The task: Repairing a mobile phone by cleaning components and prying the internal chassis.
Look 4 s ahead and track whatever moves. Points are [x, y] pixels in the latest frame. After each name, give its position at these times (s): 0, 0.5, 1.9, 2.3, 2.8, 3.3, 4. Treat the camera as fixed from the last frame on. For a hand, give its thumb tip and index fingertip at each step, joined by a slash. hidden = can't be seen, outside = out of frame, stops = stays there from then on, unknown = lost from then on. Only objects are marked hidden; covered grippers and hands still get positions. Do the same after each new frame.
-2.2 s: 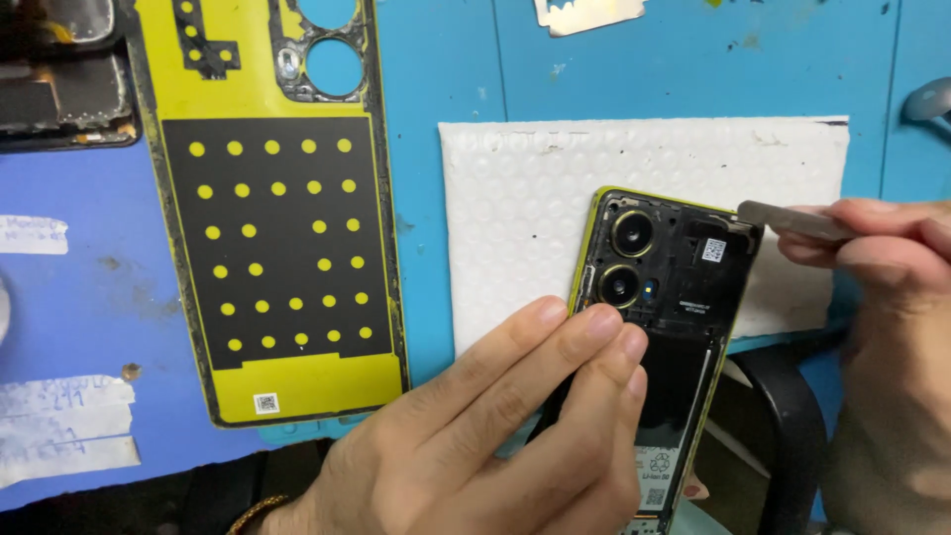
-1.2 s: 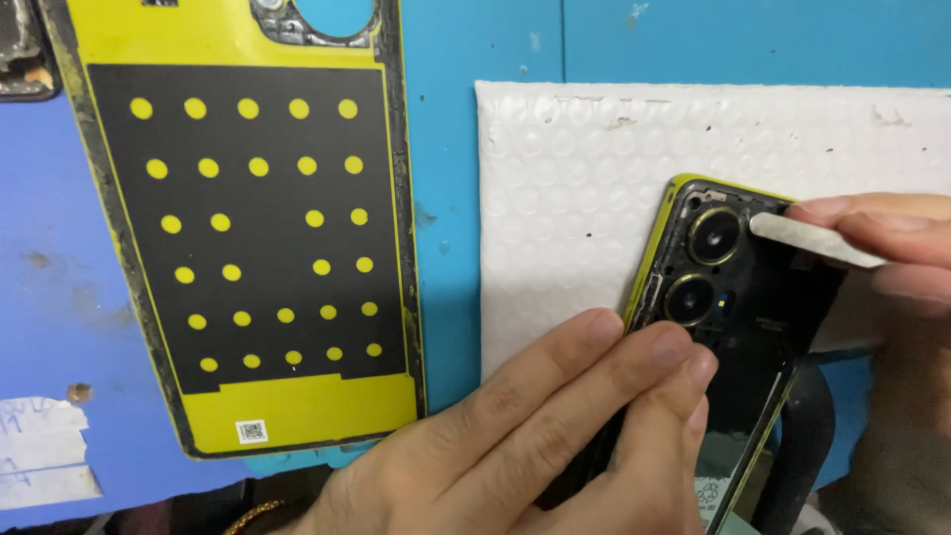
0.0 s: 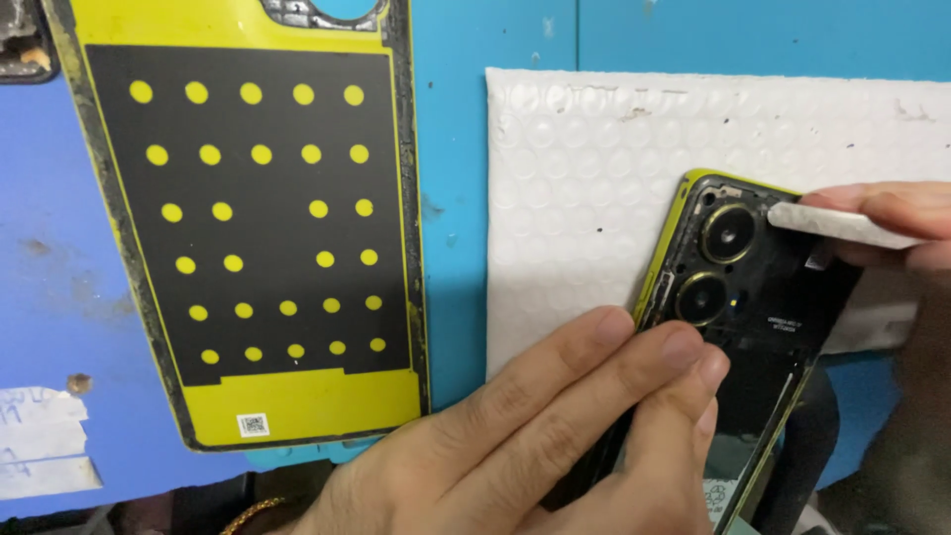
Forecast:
opened smartphone with yellow-green frame: [716, 398] [718, 401] [735, 396] [737, 391] [751, 400] stops
flat metal pry spatula: [883, 235] [870, 234] [858, 224] [856, 212] [867, 225] [870, 230] [874, 230]
left hand: [635, 407]/[686, 400] [641, 430]/[694, 405] [669, 429]/[722, 415] [692, 431]/[729, 416] [704, 427]/[728, 433] [730, 447]/[731, 467] [718, 435]/[715, 466]
right hand: [927, 254]/[877, 206] [937, 235]/[883, 217] [908, 247]/[948, 193] [909, 205]/[849, 181] [907, 233]/[874, 195] [920, 227]/[948, 183] [936, 246]/outside

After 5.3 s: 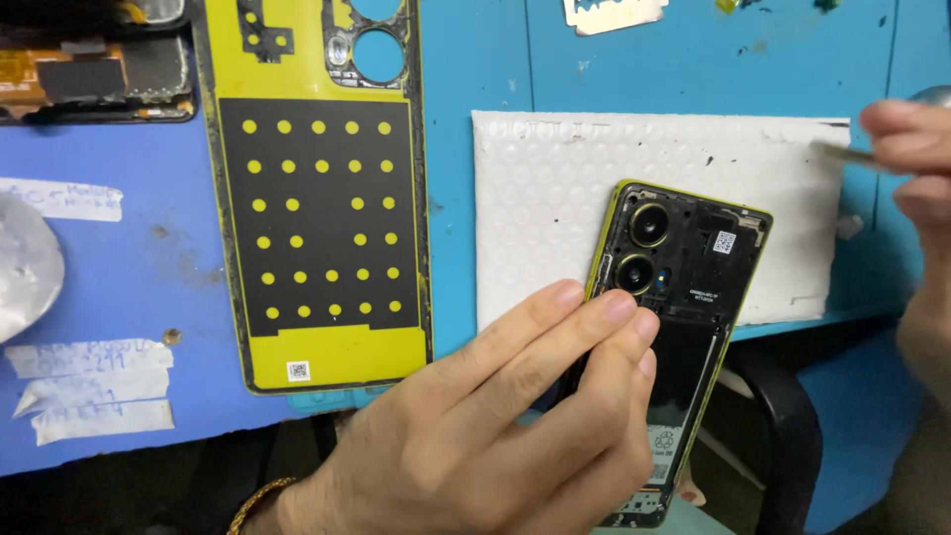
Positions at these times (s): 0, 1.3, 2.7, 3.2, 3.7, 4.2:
opened smartphone with yellow-green frame: [658, 352] [638, 378] [700, 275] [674, 300] [636, 301] [628, 308]
flat metal pry spatula: [889, 165] [879, 268] [932, 342] [948, 270] [921, 242] [920, 262]
left hand: [637, 369]/[630, 391] [647, 438]/[636, 380] [773, 348]/[776, 282] [678, 294]/[816, 304] [705, 312]/[773, 307] [742, 331]/[750, 287]
right hand: [924, 194]/[868, 164] [930, 282]/[890, 277] outside/[938, 309] outside/[947, 243] outside/[938, 202] outside/[874, 252]

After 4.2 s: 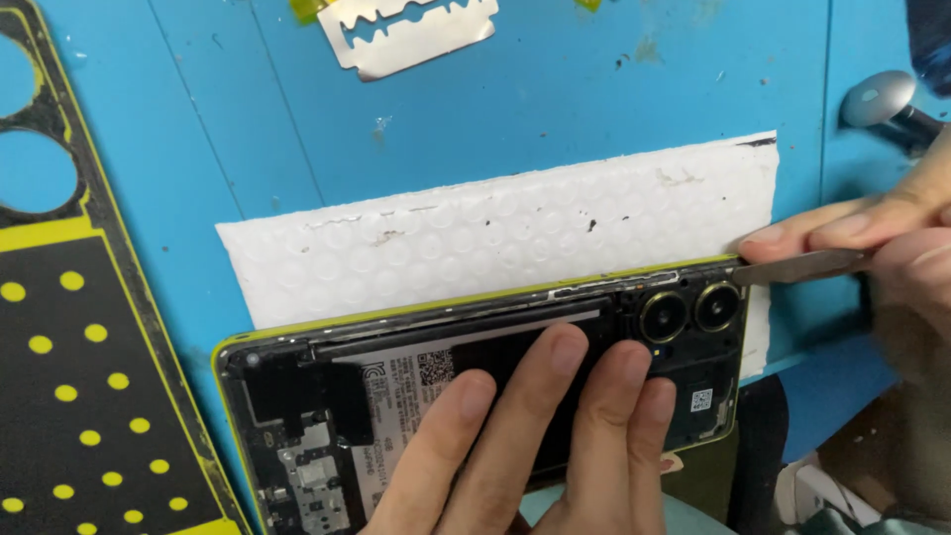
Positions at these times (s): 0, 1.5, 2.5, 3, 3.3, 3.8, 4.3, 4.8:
flat metal pry spatula: [854, 260] [838, 226] [849, 220] [842, 213] [857, 231] [894, 275] [840, 284] [820, 267]
left hand: [638, 417]/[641, 363] [615, 418]/[660, 400] [581, 433]/[638, 387] [601, 426]/[630, 386] [599, 443]/[637, 385] [615, 449]/[658, 423] [622, 442]/[648, 427] [649, 461]/[643, 434]
right hand: [907, 233]/[802, 248] [835, 218]/[781, 234] [885, 166]/[834, 190] [882, 186]/[838, 185] unknown

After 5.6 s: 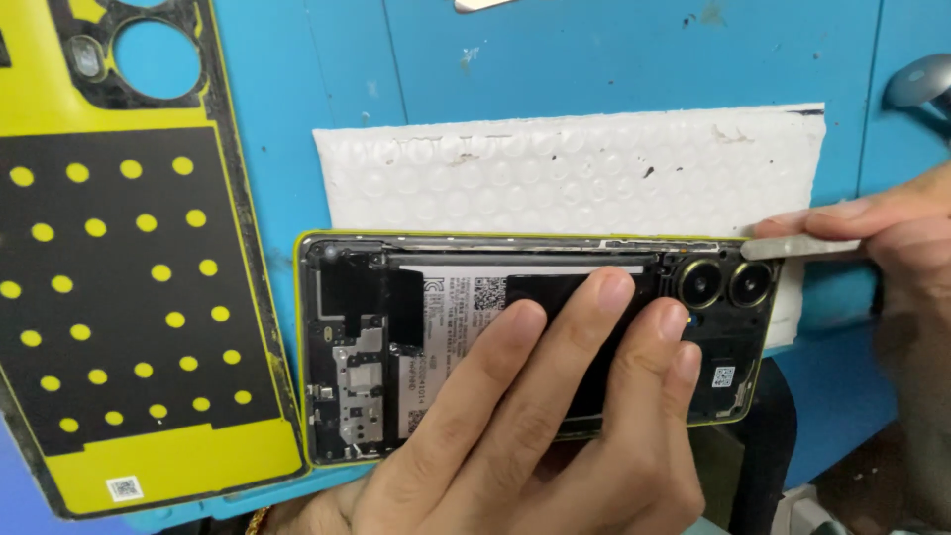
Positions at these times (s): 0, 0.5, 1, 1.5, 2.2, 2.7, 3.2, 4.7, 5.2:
opened smartphone with yellow-green frame: [535, 340] [540, 341] [538, 338] [532, 342] [545, 343] [549, 345] [558, 344] [581, 340] [561, 337]
flat metal pry spatula: [853, 247] [864, 246] [864, 243] [854, 243] [844, 231] [846, 240] hidden [826, 350] [885, 278]
left hand: [657, 373]/[669, 364] [664, 377]/[678, 362] [665, 373]/[671, 364] [649, 375]/[667, 365] [687, 422]/[694, 374] [658, 385]/[694, 380] [668, 380]/[702, 378] [700, 366]/[734, 372] [674, 373]/[711, 365]
right hand: [871, 209]/[844, 212] [858, 222]/[845, 215] [845, 207]/[824, 205] [873, 202]/[825, 212] [904, 217]/[806, 218] [890, 213]/[851, 216] [898, 245]/[859, 210] [812, 262]/[854, 263] unknown

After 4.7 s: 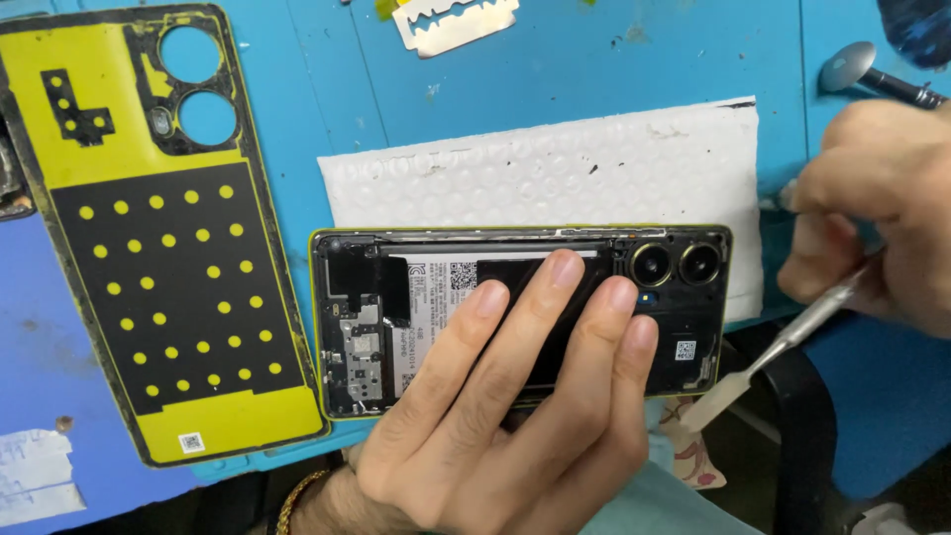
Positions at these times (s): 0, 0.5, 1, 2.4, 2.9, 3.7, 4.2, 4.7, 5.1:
opened smartphone with yellow-green frame: [520, 317] [514, 319] [502, 317] [498, 325] [492, 327] [512, 343] [526, 331] [523, 333] [518, 337]
flat metal pry spatula: [795, 333] [832, 260] [877, 169] [729, 217] [797, 202] [895, 180] [863, 287] [827, 290] [834, 302]
small thin white tissue scrap: [767, 204] [767, 204] [767, 204] [685, 228] [787, 159] stops
left hand: [618, 333]/[636, 332] [613, 346]/[635, 334] [594, 360]/[626, 332] [615, 378]/[612, 338] [596, 363]/[606, 342] [595, 401]/[646, 354] [612, 398]/[649, 344] [617, 395]/[645, 345] [597, 396]/[641, 347]

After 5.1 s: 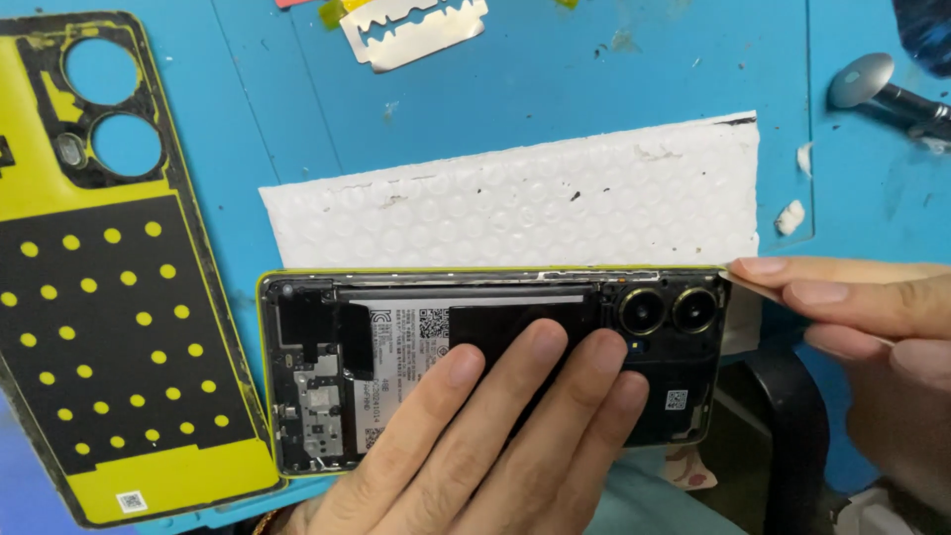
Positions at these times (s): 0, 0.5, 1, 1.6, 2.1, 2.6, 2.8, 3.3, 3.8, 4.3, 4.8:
opened smartphone with yellow-green frame: [493, 367] [487, 319] [554, 333] [505, 317] [498, 319] [490, 319] stops
flat metal pry spatula: [847, 324] [835, 307] [932, 288] [847, 317] [815, 311] [827, 318] [819, 314] [811, 315] [805, 313] [823, 321] [804, 323]
left hand: [577, 434]/[627, 383] [566, 424]/[628, 367] [694, 481]/[634, 337] [626, 347]/[697, 379] [640, 368]/[683, 380] [637, 375]/[680, 376] [636, 377]/[678, 377] [632, 375]/[676, 380] stops
right hand: [852, 325]/[791, 300] [854, 301]/[814, 290] [928, 271]/[899, 239] [878, 305]/[861, 283] [844, 310]/[856, 277] [848, 306]/[818, 292] [851, 295]/[813, 288] [824, 313]/[815, 301] [840, 306]/[830, 296] [853, 314]/[818, 295] [839, 312]/[812, 301]

